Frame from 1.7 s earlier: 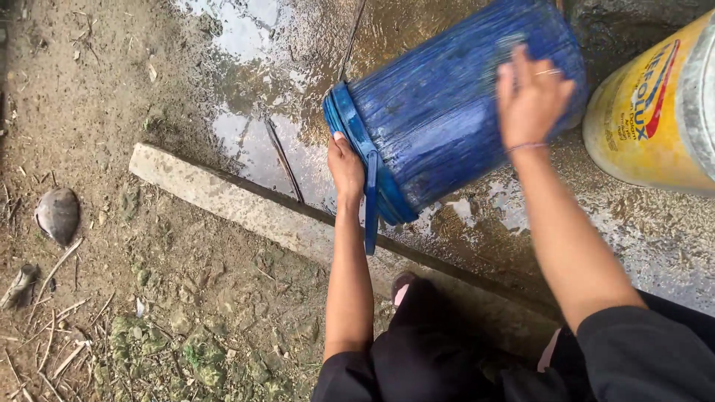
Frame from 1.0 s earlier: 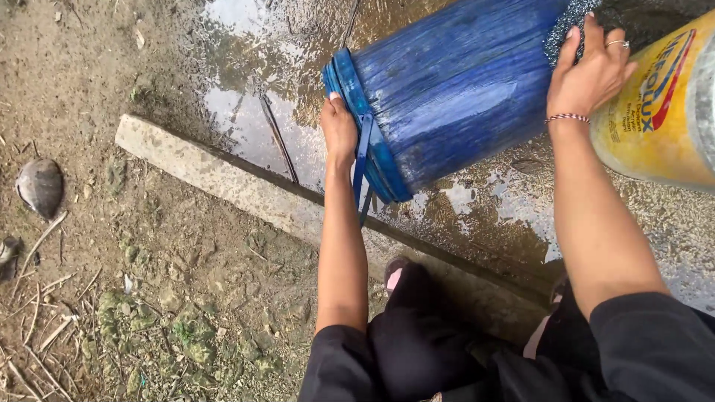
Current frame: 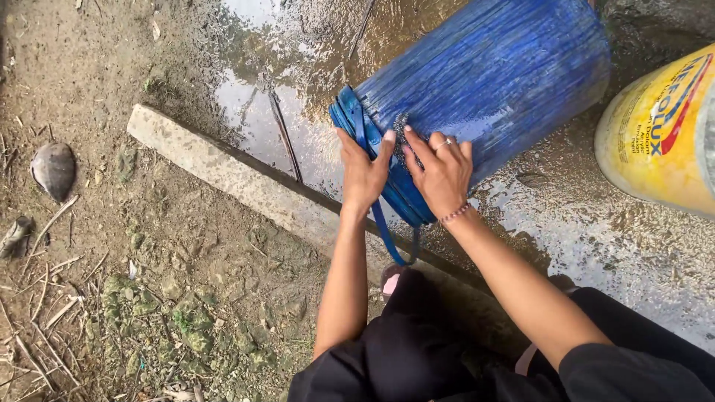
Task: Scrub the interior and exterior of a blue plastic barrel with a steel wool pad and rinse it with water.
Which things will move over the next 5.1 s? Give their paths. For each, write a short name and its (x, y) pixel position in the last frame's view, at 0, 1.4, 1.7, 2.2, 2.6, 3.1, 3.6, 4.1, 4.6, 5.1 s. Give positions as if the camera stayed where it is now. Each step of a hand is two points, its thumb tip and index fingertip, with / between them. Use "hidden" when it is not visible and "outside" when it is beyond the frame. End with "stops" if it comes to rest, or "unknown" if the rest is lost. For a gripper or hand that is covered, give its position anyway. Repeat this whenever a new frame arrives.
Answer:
blue plastic barrel: (471, 98) (462, 100) (451, 98) (453, 92) (496, 120) (495, 119) (475, 101) (473, 115) (466, 110) (459, 106)
steel wool pad: (402, 134) (439, 146) (559, 34) (561, 23) (380, 109) (366, 107) (380, 89) (436, 74) (520, 59) (565, 28)
left hand: (380, 129)/(345, 126) (351, 104)/(347, 104) (352, 105)/(346, 102) (350, 99)/(348, 100) (354, 115)/(358, 132) (355, 111)/(362, 128) (293, 132)/(319, 123) (405, 163)/(344, 146) (387, 146)/(327, 127) (373, 130)/(322, 115)
right hand: (404, 146)/(406, 128) (449, 149)/(453, 133) (546, 47)/(551, 22) (568, 32)/(566, 7) (387, 114)/(389, 108) (370, 103)/(375, 108) (377, 90)/(383, 87) (446, 70)/(451, 71) (529, 74)/(527, 58) (563, 40)/(563, 21)

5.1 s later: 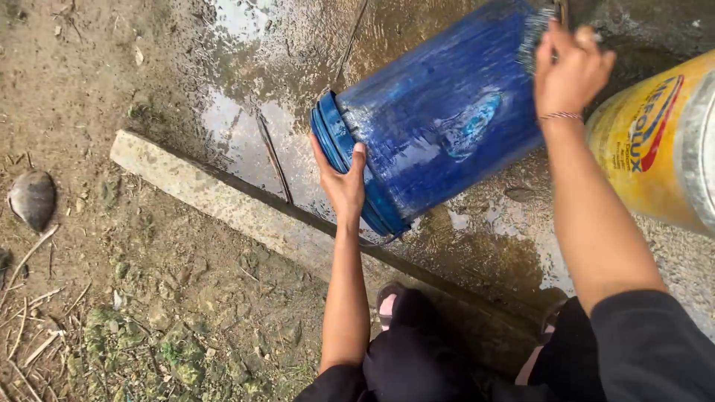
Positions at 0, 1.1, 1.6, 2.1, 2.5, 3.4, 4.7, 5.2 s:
blue plastic barrel: (441, 117) (446, 110) (449, 107) (451, 133) (444, 135) (433, 158) (450, 127) (464, 138)
steel wool pad: (536, 39) (427, 116) (366, 97) (555, 51) (553, 73) (520, 165) (469, 87) (429, 100)
left hand: (359, 144)/(308, 132) (348, 130)/(324, 125) (347, 122)/(331, 118) (363, 137)/(345, 132) (359, 163)/(324, 146) (360, 112)/(328, 117) (332, 152)/(345, 158) (343, 168)/(352, 176)
right hand: (535, 51)/(535, 33) (427, 128)/(424, 113) (375, 95)/(376, 96) (564, 54)/(566, 40) (559, 69)/(564, 56) (527, 161)/(529, 157) (472, 91)/(468, 82) (439, 88)/(443, 96)

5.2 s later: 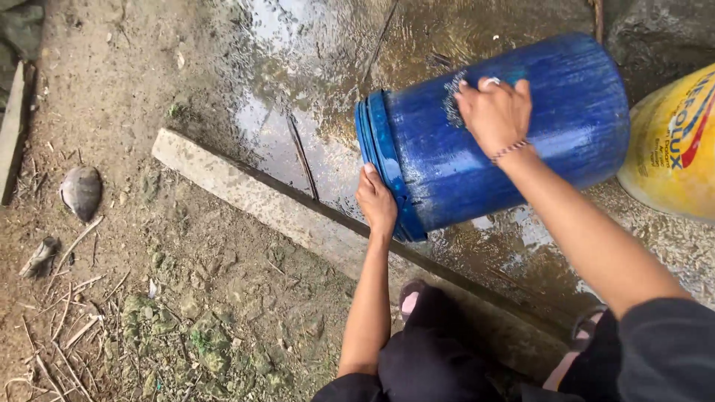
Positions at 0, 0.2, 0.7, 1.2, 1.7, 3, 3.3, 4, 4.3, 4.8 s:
blue plastic barrel: (492, 136) (494, 132) (473, 111) (479, 96) (469, 103) (425, 94) (428, 92) (420, 106) (470, 137) (466, 140)
steel wool pad: (456, 98) (479, 80) (576, 68) (397, 116) (396, 140) (505, 126) (519, 142) (398, 167) (438, 146) (425, 173)
left hand: (367, 164)/(376, 173) (369, 158)/(378, 167) (351, 121)/(364, 138) (345, 93)/(360, 112) (339, 113)/(349, 122) (305, 115)/(315, 122) (344, 128)/(297, 130) (368, 183)/(368, 180) (369, 186)/(374, 183) (362, 174)/(365, 171)
right hand: (466, 86)/(470, 94) (475, 68)/(477, 77) (572, 78)/(575, 57) (407, 126)/(408, 114) (412, 136)/(415, 124) (520, 118)/(529, 107) (534, 131)/(536, 126) (404, 175)/(404, 156) (451, 139)/(452, 133) (446, 166)/(446, 160)

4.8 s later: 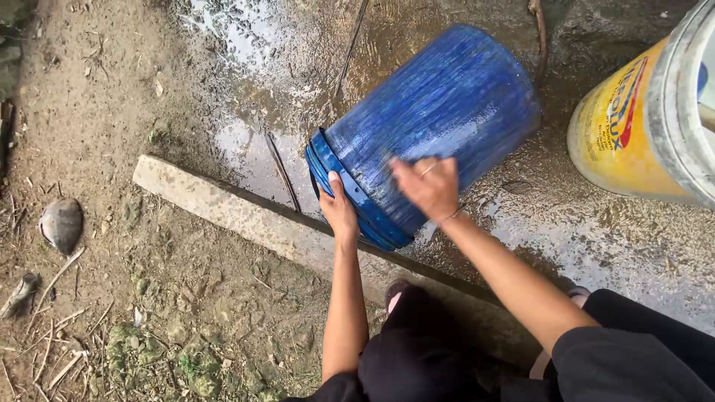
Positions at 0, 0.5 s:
steel wool pad: (389, 170) (546, 112)
right hand: (406, 161)/(404, 154) (685, 22)/(688, 28)

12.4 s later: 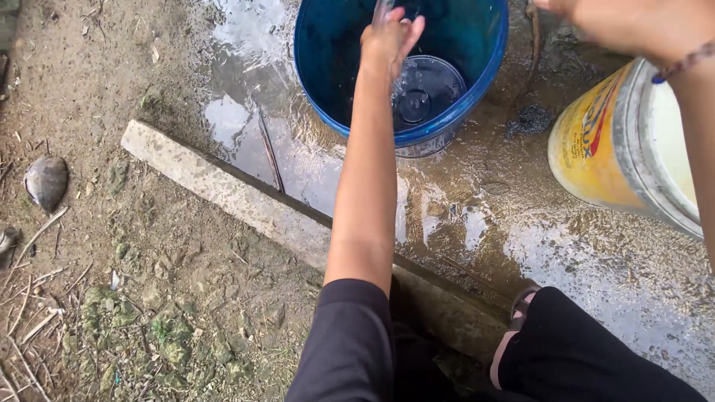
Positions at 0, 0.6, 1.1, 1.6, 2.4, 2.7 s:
blue plastic barrel: (402, 61) (402, 61) (402, 61) (416, 85) (448, 112) (458, 120)
long-handled blue water dipper: hidden (492, 27) (573, 76) (657, 127) stops
left hand: (397, 22)/(400, 13) (399, 59)/(396, 55) (319, 49)/(297, 51) (332, 129)/(302, 100) (346, 69)/(338, 35) (376, 73)/(370, 41)
right hand: (550, 7)/(563, 11) (548, 62)/(544, 32) unknown

